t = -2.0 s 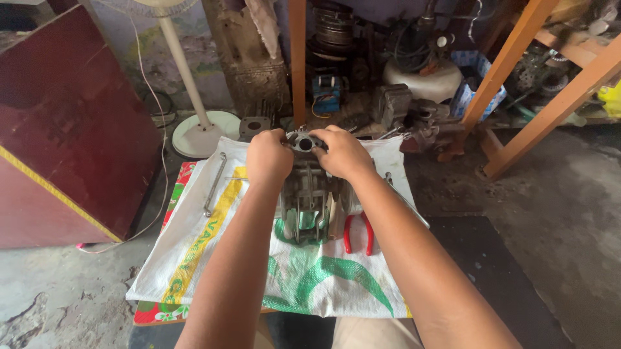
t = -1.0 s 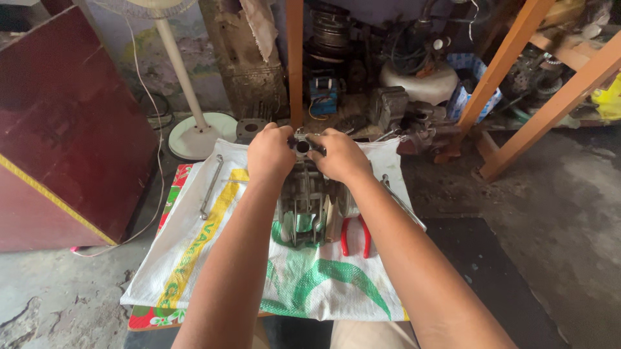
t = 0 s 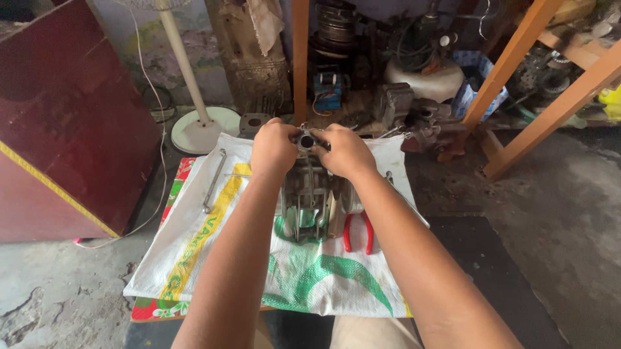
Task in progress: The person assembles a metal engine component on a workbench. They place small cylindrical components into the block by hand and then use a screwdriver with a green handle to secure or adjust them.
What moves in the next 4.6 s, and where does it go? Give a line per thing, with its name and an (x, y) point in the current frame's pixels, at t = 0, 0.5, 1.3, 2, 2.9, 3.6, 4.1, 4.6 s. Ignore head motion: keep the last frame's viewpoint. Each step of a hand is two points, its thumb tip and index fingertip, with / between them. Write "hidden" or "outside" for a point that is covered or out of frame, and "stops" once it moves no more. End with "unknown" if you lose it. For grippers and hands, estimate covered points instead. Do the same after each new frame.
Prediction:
left hand: (291, 141)/(298, 130) (291, 143)/(299, 133) (287, 142)/(282, 126) (285, 145)/(286, 135) (286, 146)/(291, 132) (288, 142)/(293, 131) (288, 146)/(284, 142) (289, 149)/(280, 151)
right hand: (313, 150)/(312, 131) (314, 150)/(312, 131) (310, 154)/(298, 137) (309, 151)/(302, 133) (312, 153)/(299, 139) (303, 158)/(297, 140) (301, 159)/(298, 141) (307, 155)/(293, 140)

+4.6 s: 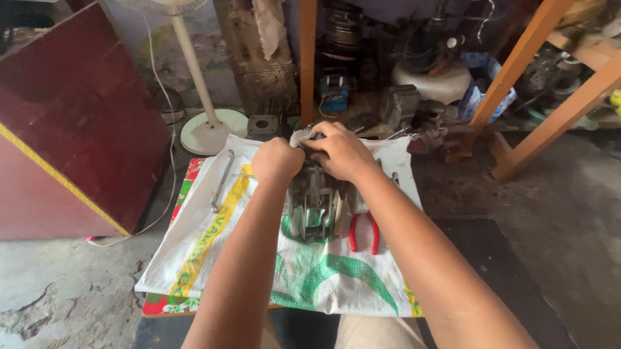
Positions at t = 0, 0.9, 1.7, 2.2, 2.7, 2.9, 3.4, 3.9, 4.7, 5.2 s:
right hand: (313, 157)/(300, 142) (303, 143)/(300, 138) (306, 145)/(301, 145) (305, 147)/(307, 143) (301, 137)/(304, 137) stops

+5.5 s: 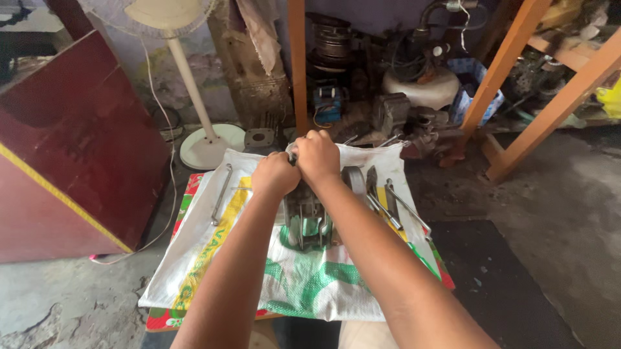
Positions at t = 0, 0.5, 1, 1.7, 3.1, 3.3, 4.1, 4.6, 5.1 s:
finned metal engine cylinder with oval flange: (292, 155) (292, 153) (295, 152) (303, 156) (300, 156) (299, 156) (303, 156) stops
right hand: (296, 149)/(299, 148) (294, 146)/(297, 147) (300, 158)/(295, 148) (318, 158)/(316, 152) (312, 162)/(305, 156) (311, 158)/(306, 152) (318, 155)/(315, 148) (320, 164)/(323, 151) (325, 152)/(318, 141)

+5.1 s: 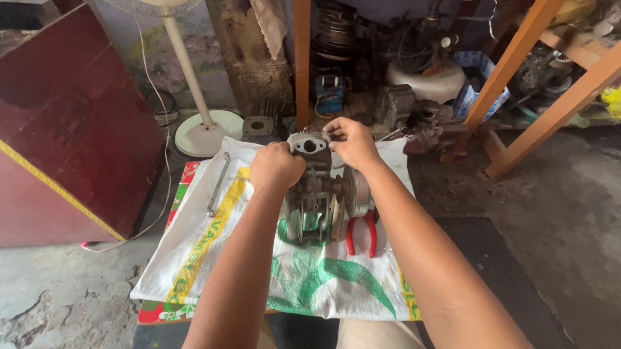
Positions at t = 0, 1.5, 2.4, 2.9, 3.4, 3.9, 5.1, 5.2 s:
right hand: (331, 145)/(324, 134) (328, 146)/(316, 143) (333, 156)/(332, 150) (324, 145)/(321, 138) (324, 143)/(320, 139) (333, 137)/(335, 135) (324, 159)/(326, 149) (325, 158)/(327, 148)

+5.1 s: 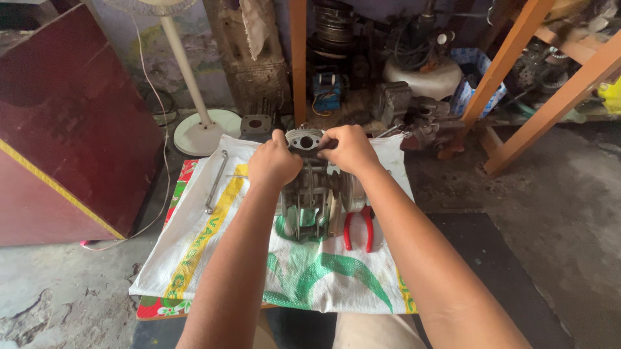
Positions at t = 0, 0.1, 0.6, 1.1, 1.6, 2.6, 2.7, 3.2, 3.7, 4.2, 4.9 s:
right hand: (320, 155)/(322, 146) (321, 155)/(323, 144) (324, 146)/(329, 139) (330, 153)/(331, 144) (321, 155)/(328, 147) (325, 155)/(333, 150) (323, 153)/(329, 149) (319, 154)/(331, 147) (320, 152)/(332, 154) (328, 148)/(334, 149) (321, 147)/(328, 147)

